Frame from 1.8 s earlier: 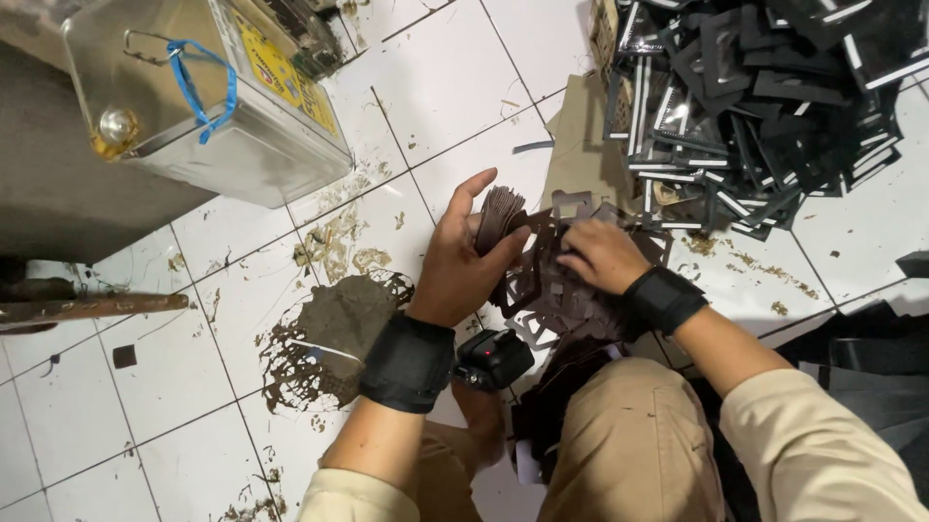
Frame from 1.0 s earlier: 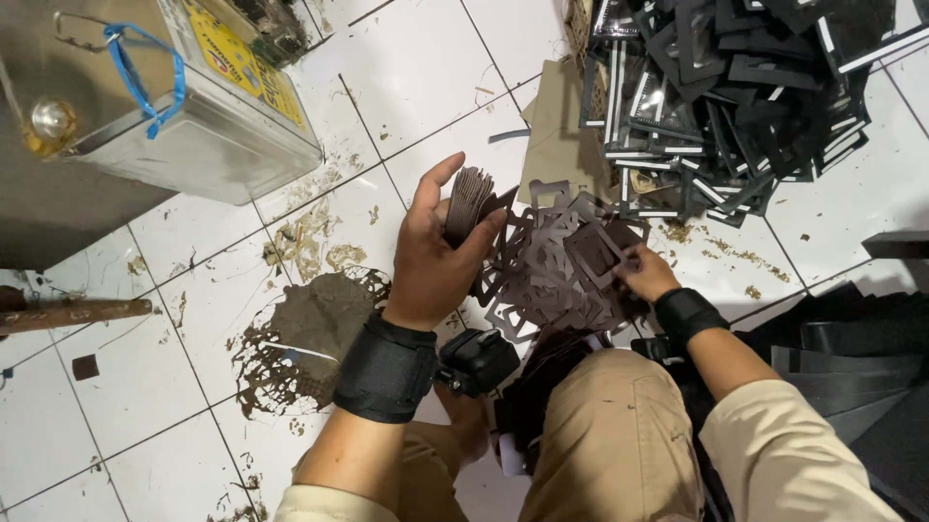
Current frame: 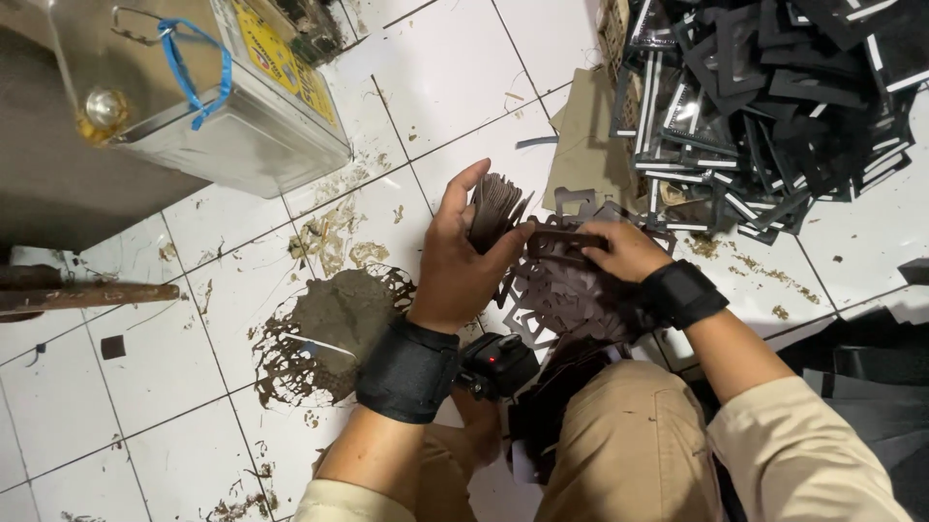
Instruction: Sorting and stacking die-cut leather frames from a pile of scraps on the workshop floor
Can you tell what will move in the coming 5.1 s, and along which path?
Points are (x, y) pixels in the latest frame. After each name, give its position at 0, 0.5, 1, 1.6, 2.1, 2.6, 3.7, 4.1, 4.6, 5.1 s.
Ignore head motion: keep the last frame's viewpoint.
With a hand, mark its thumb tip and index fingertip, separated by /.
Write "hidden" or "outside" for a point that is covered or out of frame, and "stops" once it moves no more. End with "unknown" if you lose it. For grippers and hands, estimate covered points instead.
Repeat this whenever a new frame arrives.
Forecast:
thick stack of brown leather frames: (493, 212) (556, 223) (578, 233) (570, 234) (529, 219) (533, 216) (553, 204) (552, 210) (527, 216) (517, 227)
single brown leather frame: (560, 242) (600, 244) (613, 235) hidden hidden hidden hidden hidden hidden hidden
single brown leather frame: hidden hidden hidden hidden (637, 261) (626, 260) (606, 197) (595, 217) hidden hidden
left hand: (530, 230)/(489, 161) (600, 276)/(555, 164) (611, 277)/(578, 171) (613, 266)/(543, 153) (571, 244)/(514, 146) (575, 243)/(521, 146) (595, 228)/(525, 143) (591, 234)/(520, 136) (567, 240)/(502, 147) (552, 240)/(495, 155)
right hand: (586, 257)/(579, 245) (616, 258)/(593, 238) (610, 244)/(604, 200) (621, 265)/(575, 186) (652, 275)/(670, 255) (642, 276)/(649, 262) (633, 217)/(621, 189) (586, 232)/(622, 151) (621, 242)/(622, 227) (632, 290)/(637, 274)

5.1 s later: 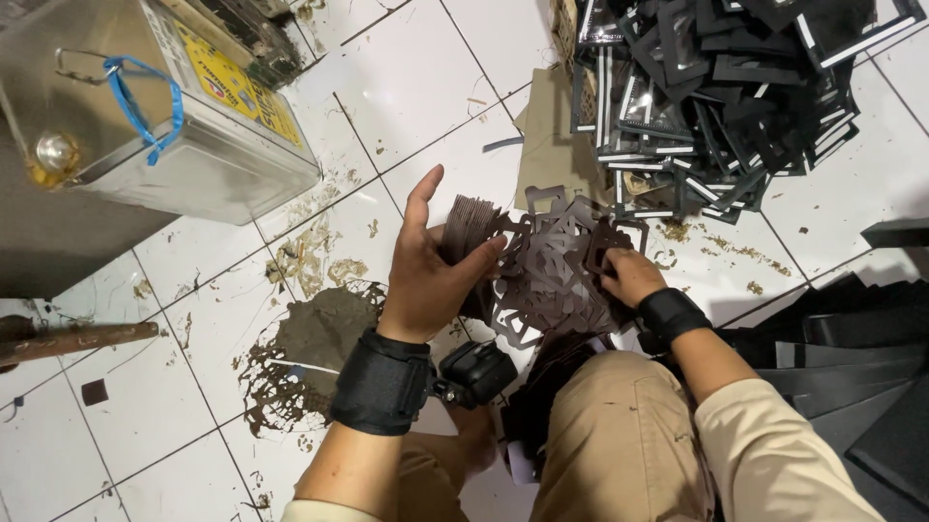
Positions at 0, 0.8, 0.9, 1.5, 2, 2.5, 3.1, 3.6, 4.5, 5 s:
thick stack of brown leather frames: (467, 233) (474, 231) (472, 229) (497, 233) (496, 271) (520, 269) (475, 207) (468, 216) (471, 216) (474, 204)
single brown leather frame: hidden (586, 264) (582, 257) (524, 240) (533, 237) hidden hidden hidden hidden hidden
left hand: (502, 243)/(441, 165) (511, 240)/(445, 166) (510, 240)/(444, 165) (538, 240)/(454, 153) (511, 246)/(439, 167) (487, 223)/(471, 166) (479, 229)/(457, 201) (471, 239)/(460, 227) (476, 269)/(452, 268) (449, 256)/(442, 243)
right hand: (605, 283)/(610, 267) (592, 297)/(597, 284) (592, 289)/(598, 279) (533, 285)/(533, 273) (544, 252)/(547, 171) (520, 239)/(505, 207) (504, 215)/(506, 199) (494, 234)/(500, 220) (491, 231)/(486, 205) (544, 239)/(550, 225)

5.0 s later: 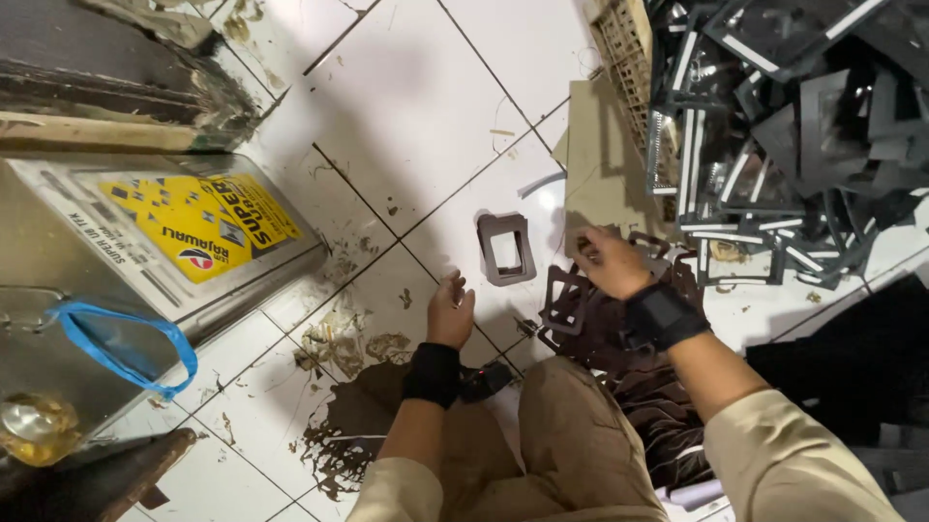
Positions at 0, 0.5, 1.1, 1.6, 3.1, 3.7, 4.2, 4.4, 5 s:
small stack of brown leather frames: hidden (630, 274) (620, 332) (598, 343) (530, 335) (529, 327) (520, 333) (536, 336) (499, 336)
single brown leather frame: hidden hidden hidden hidden hidden (599, 338) (577, 332) (554, 335) hidden
left hand: (470, 291)/(456, 271) (471, 320)/(459, 298) (587, 380)/(560, 323) (552, 357)/(558, 350) (535, 330)/(540, 338) (528, 317)/(535, 323) (508, 310)/(529, 322) (537, 314)/(535, 316) (499, 329)/(495, 335)
right hand: (578, 258)/(579, 234) (623, 296)/(625, 277) (664, 318)/(664, 305) (662, 347)/(655, 336) (600, 306)/(592, 295) (632, 327)/(612, 319) (599, 332)/(608, 318) (553, 366)/(557, 352) (562, 320)/(546, 300)

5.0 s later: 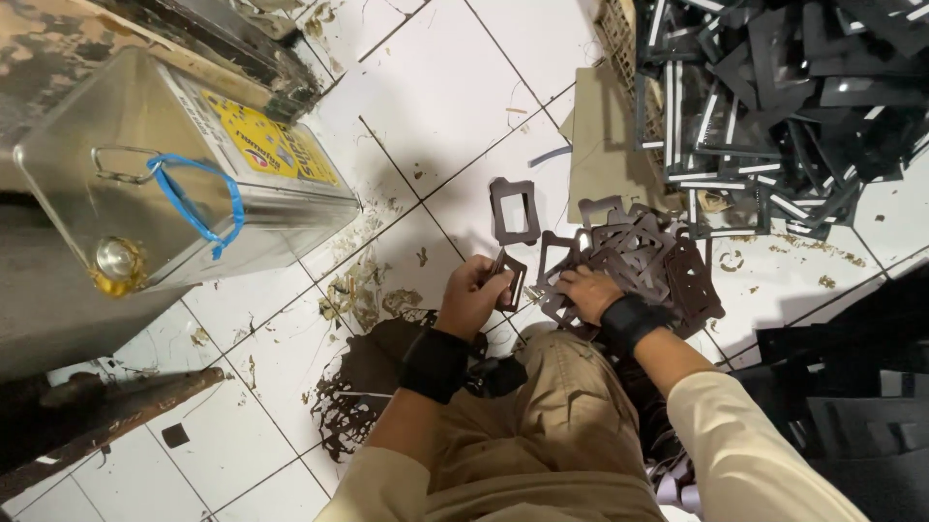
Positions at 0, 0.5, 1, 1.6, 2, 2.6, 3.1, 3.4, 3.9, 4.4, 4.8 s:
small stack of brown leather frames: (508, 281) (486, 265) (501, 291) (506, 293) (491, 281) (499, 284) (542, 298) (550, 305) (537, 279) (551, 289) (554, 283)
single brown leather frame: hidden (569, 287) (579, 256) (544, 295) hidden hidden hidden hidden hidden hidden hidden
single brown leather frame: hidden hidden hidden hidden (558, 295) (553, 287) (595, 265) (589, 275) (552, 254) hidden hidden
left hand: (508, 275)/(505, 281) (502, 269)/(494, 277) (507, 261)/(507, 281) (509, 267)/(504, 278) (505, 292)/(492, 292) (523, 278)/(514, 288) (557, 306)/(537, 286) (572, 317)/(555, 289) (552, 286)/(531, 273) (547, 266)/(546, 279) (550, 259)/(544, 262)
right hand: (574, 307)/(560, 289) (599, 319)/(595, 323) (599, 278)/(598, 280) (568, 289)/(556, 271) (580, 307)/(572, 303) (579, 308)/(577, 305) (624, 281)/(620, 277) (640, 276)/(636, 266) (615, 275)/(631, 275) (574, 297)/(583, 291) (578, 302)/(568, 284)

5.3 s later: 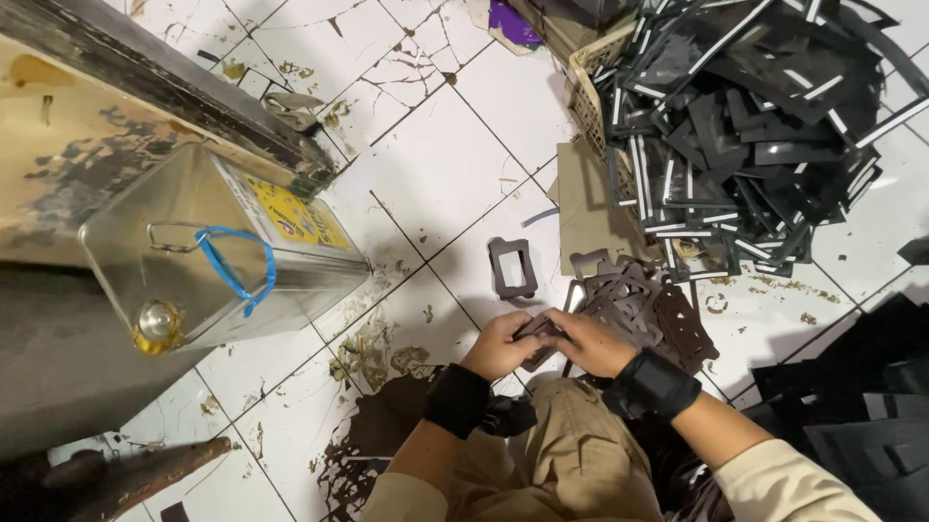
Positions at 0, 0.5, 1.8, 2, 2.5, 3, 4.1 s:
small stack of brown leather frames: (541, 332) (513, 275) stops
bunch of brown leather frames: hidden hidden (614, 339) (622, 326) (646, 331) (613, 349) (598, 353)
left hand: (543, 345)/(541, 338) (508, 304)/(495, 289) (502, 319)/(482, 304) (533, 333)/(514, 313) (582, 346)/(587, 347) (570, 323)/(583, 332) (594, 357)/(584, 342)
right hand: (551, 345)/(544, 320) (530, 287)/(531, 290) (625, 358)/(633, 344) (627, 335)/(628, 325) (659, 323)/(660, 320) (618, 349)/(623, 349) (604, 352)/(602, 361)

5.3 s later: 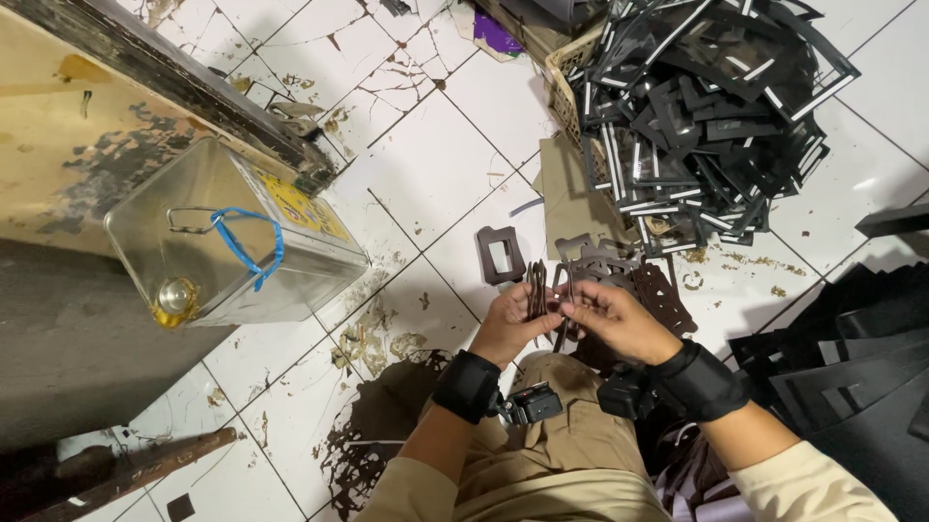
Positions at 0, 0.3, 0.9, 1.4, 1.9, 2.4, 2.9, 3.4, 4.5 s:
bunch of brown leather frames: (547, 294) (549, 297) (553, 297) (546, 297) (537, 325) (512, 287) (499, 260) stops
left hand: (564, 318)/(553, 296) (564, 312)/(555, 295) (575, 336)/(562, 296) (555, 324)/(554, 312) (544, 340)/(530, 336) (515, 298)/(507, 280) (494, 269)/(473, 268) (502, 271)/(480, 260) (493, 327)/(484, 315)
right hand: (567, 308)/(562, 306) (568, 299)/(555, 292) (577, 276)/(563, 289) (574, 315)/(558, 259) (564, 318)/(537, 302) (531, 295)/(512, 282) (510, 269)/(523, 259) (504, 283)/(519, 261) (637, 319)/(681, 290)

